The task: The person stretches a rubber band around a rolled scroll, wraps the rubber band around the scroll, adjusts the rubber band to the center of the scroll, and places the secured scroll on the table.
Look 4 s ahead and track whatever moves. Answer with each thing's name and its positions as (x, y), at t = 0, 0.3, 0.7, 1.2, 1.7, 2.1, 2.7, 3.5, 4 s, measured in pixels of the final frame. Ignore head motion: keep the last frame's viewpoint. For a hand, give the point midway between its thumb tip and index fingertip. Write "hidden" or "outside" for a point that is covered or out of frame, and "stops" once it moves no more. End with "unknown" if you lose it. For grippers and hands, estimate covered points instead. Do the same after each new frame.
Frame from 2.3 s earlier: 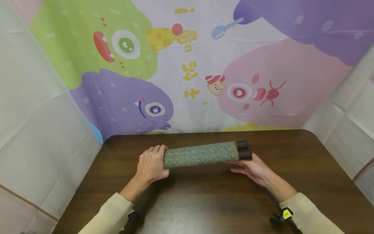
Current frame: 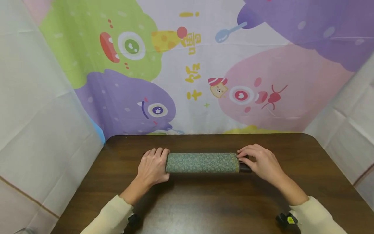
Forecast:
thin yellow rubber band: (238, 161) (238, 161) (238, 166) (239, 166) (238, 167) (238, 169) (237, 169) (237, 163) (235, 157)
right hand: (234, 157) (234, 157) (235, 160) (234, 156) (233, 154) (231, 155) (229, 156) (236, 146) (237, 146)

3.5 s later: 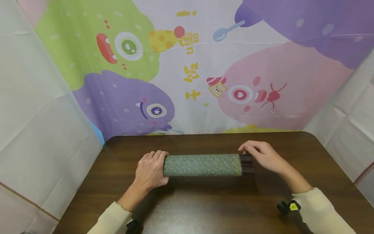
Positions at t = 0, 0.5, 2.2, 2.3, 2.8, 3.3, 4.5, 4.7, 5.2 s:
green patterned rolled scroll: (198, 165) (198, 161) (200, 169) (201, 170) (203, 173) (203, 172) (201, 171) (200, 167) (199, 165)
thin yellow rubber band: (238, 164) (237, 158) hidden (243, 172) (244, 174) (243, 173) (241, 170) (237, 166) (236, 163)

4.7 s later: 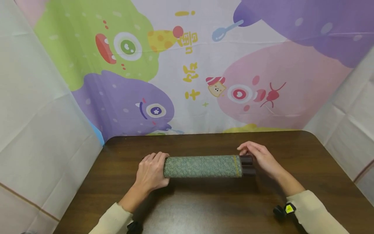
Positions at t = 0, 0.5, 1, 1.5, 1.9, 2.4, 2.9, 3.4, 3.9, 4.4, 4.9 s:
thin yellow rubber band: (236, 166) (235, 163) (239, 161) (243, 160) stops
right hand: (236, 147) (228, 161) (234, 160) (238, 158) (237, 158) (236, 158) (234, 157) (233, 157) (237, 160) stops

